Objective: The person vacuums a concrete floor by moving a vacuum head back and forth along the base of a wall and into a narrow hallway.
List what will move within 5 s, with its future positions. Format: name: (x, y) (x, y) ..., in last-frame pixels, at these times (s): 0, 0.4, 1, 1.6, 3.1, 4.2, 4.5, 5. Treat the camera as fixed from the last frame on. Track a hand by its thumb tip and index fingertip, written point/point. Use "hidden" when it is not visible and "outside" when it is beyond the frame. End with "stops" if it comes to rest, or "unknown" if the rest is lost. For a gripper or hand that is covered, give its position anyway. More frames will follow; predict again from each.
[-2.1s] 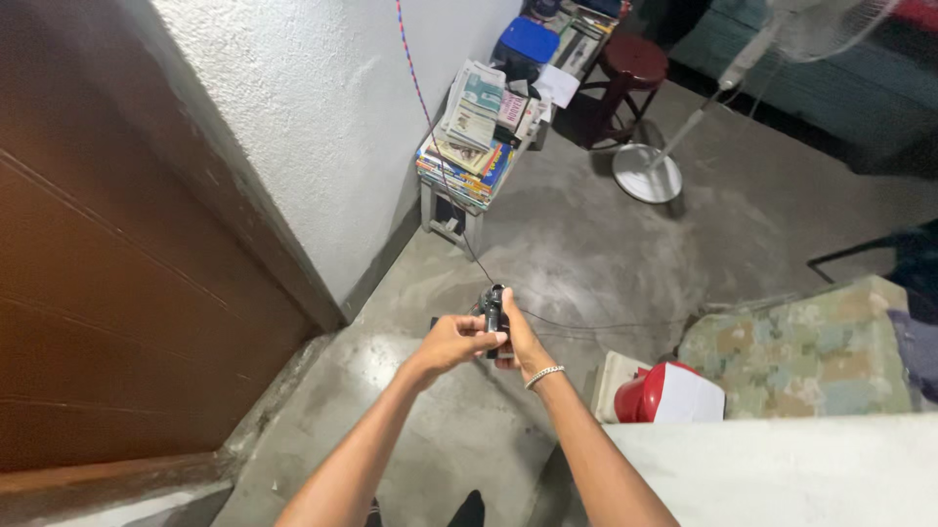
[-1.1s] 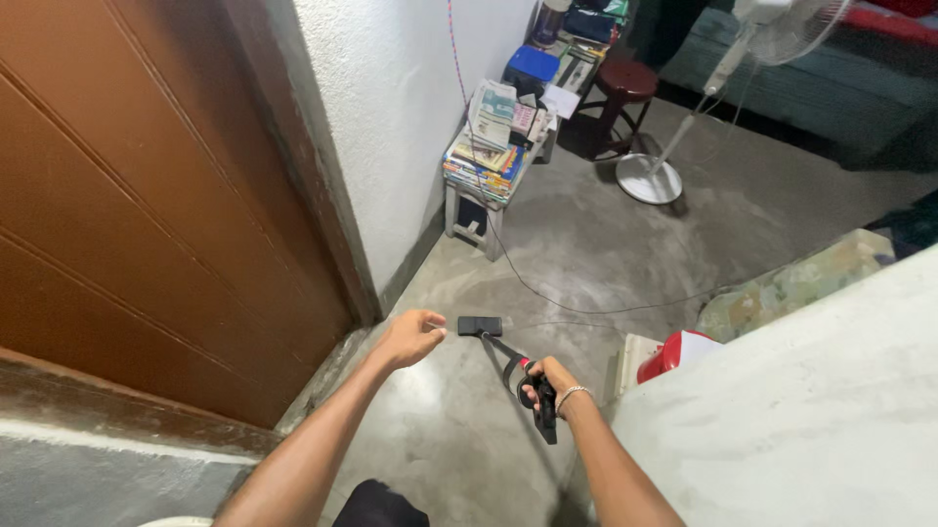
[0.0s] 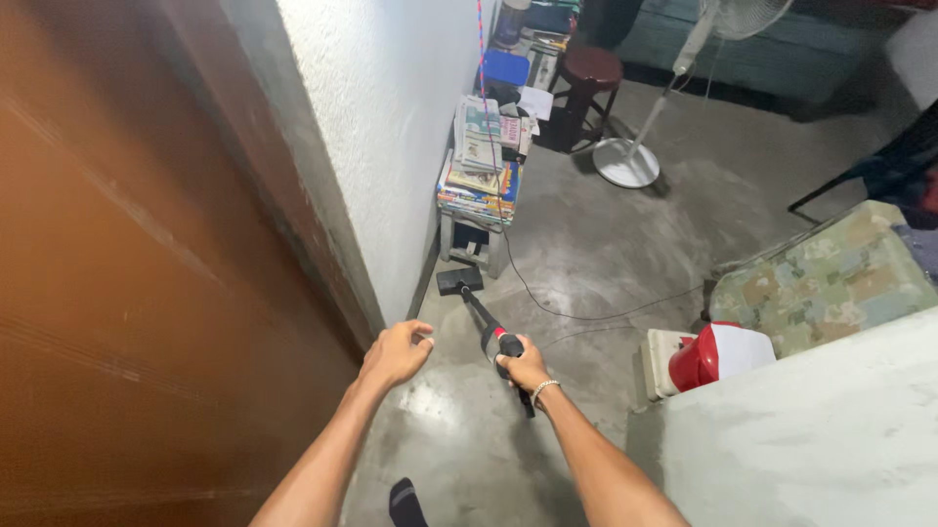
black and red stick vacuum cleaner: (494, 334) (485, 326) (512, 355) (506, 313) (570, 332) (632, 351) (646, 340) (672, 367)
left hand: (429, 342)/(425, 330) (423, 333)/(422, 322) (437, 330)/(436, 319) (415, 358)/(414, 347) (476, 339)/(476, 331) (515, 334)/(522, 320) (504, 325)/(513, 314) (533, 321)/(539, 311)
right hand: (500, 359)/(510, 338) (484, 351)/(499, 332) (515, 382)/(528, 359) (511, 336)/(523, 316) (568, 355)/(585, 336) (628, 371)/(646, 361) (640, 360)/(656, 349) (664, 388)/(683, 378)

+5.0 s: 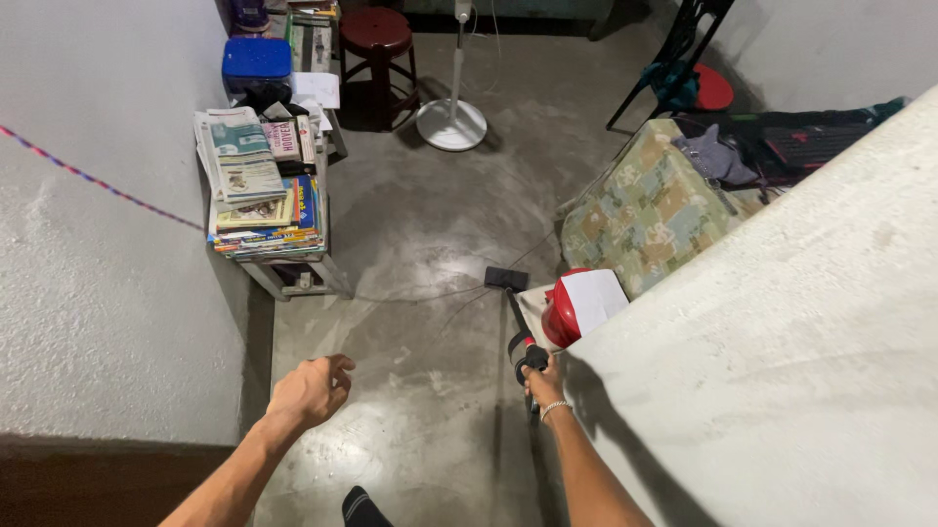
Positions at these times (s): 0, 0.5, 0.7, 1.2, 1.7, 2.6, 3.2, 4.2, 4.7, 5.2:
black and red stick vacuum cleaner: (525, 343) (527, 410) (535, 433) (536, 474) (512, 507) (393, 484) (358, 431) (295, 397) (338, 409) (308, 386)
left hand: (339, 389)/(348, 368) (366, 428)/(370, 404) (366, 465)/(361, 441) (309, 516)/(302, 482) outside (1, 447)/(22, 430) (45, 324)/(54, 296) outside (31, 308)/(20, 325) (14, 316)/(4, 337)
right hand: (523, 368)/(538, 348) (530, 444)/(544, 414) (537, 466)/(553, 434) (536, 506)/(550, 476) outside/(528, 499) (404, 523)/(414, 480) (368, 468)/(388, 428) (300, 420)/(310, 392) (347, 435)/(365, 397) (315, 409)/(332, 375)

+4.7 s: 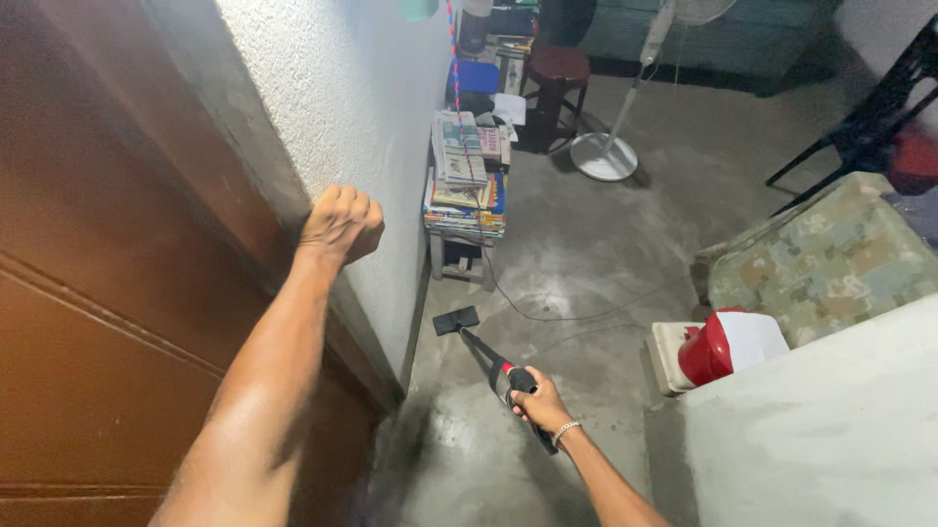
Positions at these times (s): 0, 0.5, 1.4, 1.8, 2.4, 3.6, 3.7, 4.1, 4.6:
black and red stick vacuum cleaner: (504, 370) (481, 343) (477, 333) (494, 350) (497, 330) (496, 339) (499, 345) (514, 367) (496, 339)
left hand: (366, 215)/(361, 224) (355, 217)/(349, 230) (356, 212)/(360, 205) (354, 214)/(347, 221) (346, 215)/(350, 212) (369, 211)/(370, 209) (365, 212)/(367, 208) (361, 212)/(361, 208) (365, 207)/(367, 203)
right hand: (512, 394)/(526, 367) (487, 364)/(500, 340) (485, 355)/(491, 332) (504, 372)/(516, 345) (503, 334)/(503, 330) (510, 353)/(519, 332) (511, 361)/(521, 338) (532, 389)/(542, 364) (506, 355)/(516, 331)

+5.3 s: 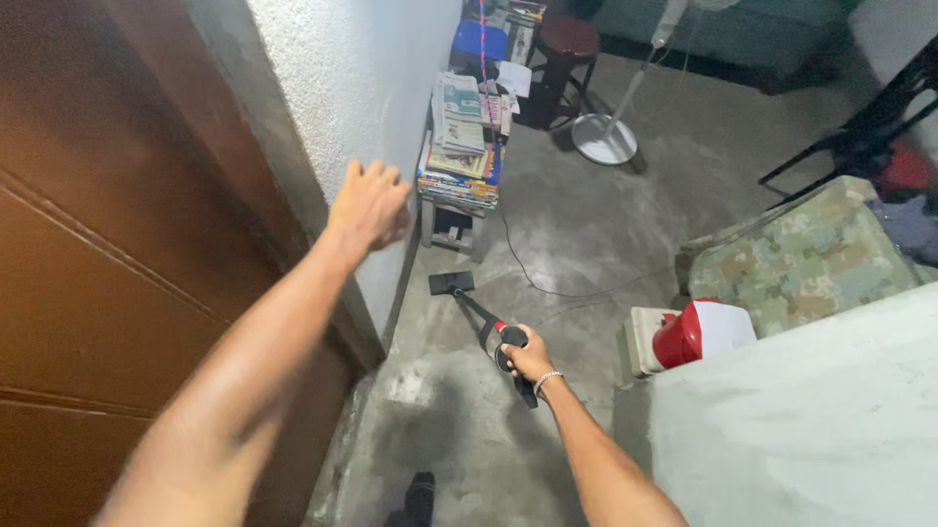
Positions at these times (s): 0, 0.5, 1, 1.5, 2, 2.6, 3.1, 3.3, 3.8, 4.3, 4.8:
black and red stick vacuum cleaner: (495, 329) (500, 357) (479, 321) (486, 346) (463, 342) (452, 335) (443, 343) (440, 369) (484, 353) (493, 386) (506, 330)
left hand: (396, 218)/(400, 199) (407, 368)/(403, 344) (410, 357)/(406, 335) (421, 371)/(411, 352) (484, 364)/(460, 360) (466, 354)/(458, 345) (450, 370)/(441, 351) (447, 405)/(437, 377) (489, 383)/(485, 363) (494, 419)/(491, 397) (513, 357)/(503, 328)
right hand: (503, 348)/(514, 327) (508, 375)/(523, 349) (484, 338)/(497, 311) (494, 375)/(506, 343) (503, 343)/(486, 356) (559, 358)/(557, 352) (565, 356)/(563, 349) (559, 350)/(557, 343) (577, 370)/(575, 362) (604, 400)/(603, 391) (630, 442)/(629, 429)

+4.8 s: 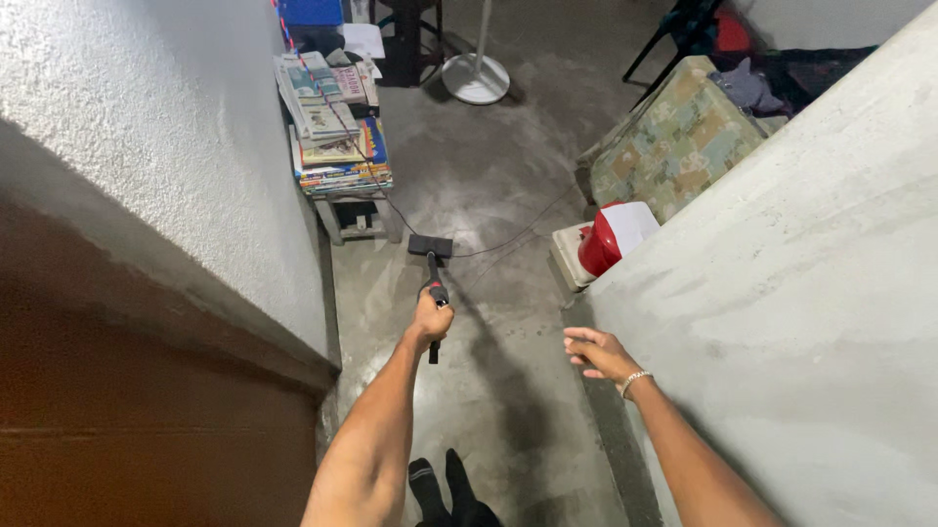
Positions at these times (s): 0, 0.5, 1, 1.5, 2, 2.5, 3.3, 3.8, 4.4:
black and red stick vacuum cleaner: (435, 287) (464, 311) (502, 266) (539, 327) (562, 291) (551, 334) (462, 345) (398, 332) (421, 381)
left hand: (449, 309)/(432, 287) (476, 343)/(460, 318) (516, 291)/(500, 270) (549, 367)/(527, 338) (571, 313)/(562, 290) (553, 366)/(545, 340) (470, 377)/(453, 350) (418, 356)/(401, 338) (441, 413)/(418, 392)
right hand: (569, 343)/(567, 334) (582, 335)/(577, 326) (616, 281)/(612, 292) (618, 294)/(617, 289) (652, 331)/(648, 321) (658, 347)/(652, 336) (605, 341)/(601, 330) (579, 339)/(573, 325) (577, 330)/(570, 316)

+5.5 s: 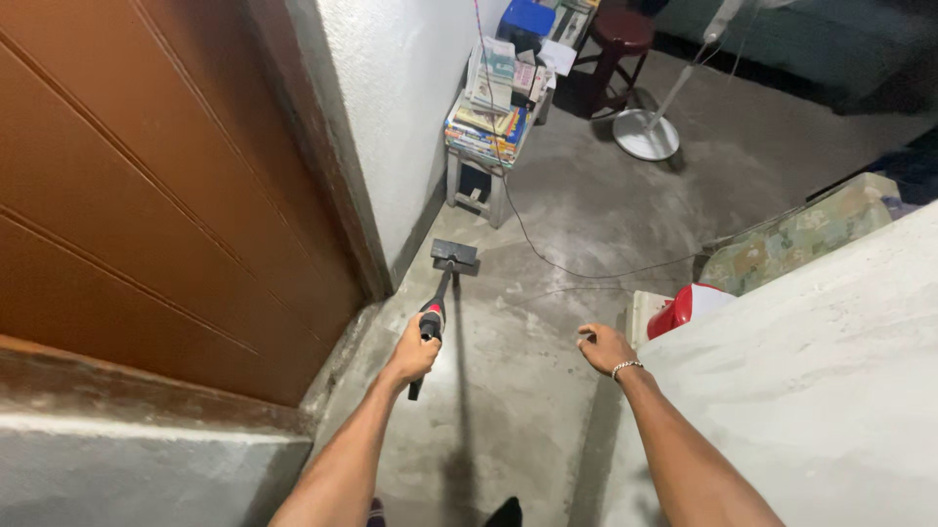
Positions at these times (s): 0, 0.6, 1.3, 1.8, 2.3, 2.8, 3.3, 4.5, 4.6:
black and red stick vacuum cleaner: (434, 309) (403, 292) (413, 310) (415, 342) (463, 346) (466, 353) (444, 325) (425, 297) (424, 295)
left hand: (436, 342)/(429, 314) (395, 322)/(397, 293) (402, 340)/(406, 314) (411, 371)/(412, 346) (463, 379)/(456, 349) (468, 389)/(459, 361) (448, 357)/(442, 333) (425, 324)/(417, 300) (425, 323)/(414, 298)
right hand: (580, 343)/(582, 331) (552, 354)/(561, 337) (571, 379)/(581, 362) (577, 396)/(586, 379) (628, 409)/(633, 393) (626, 419)/(629, 404) (606, 392)/(611, 379) outside outside

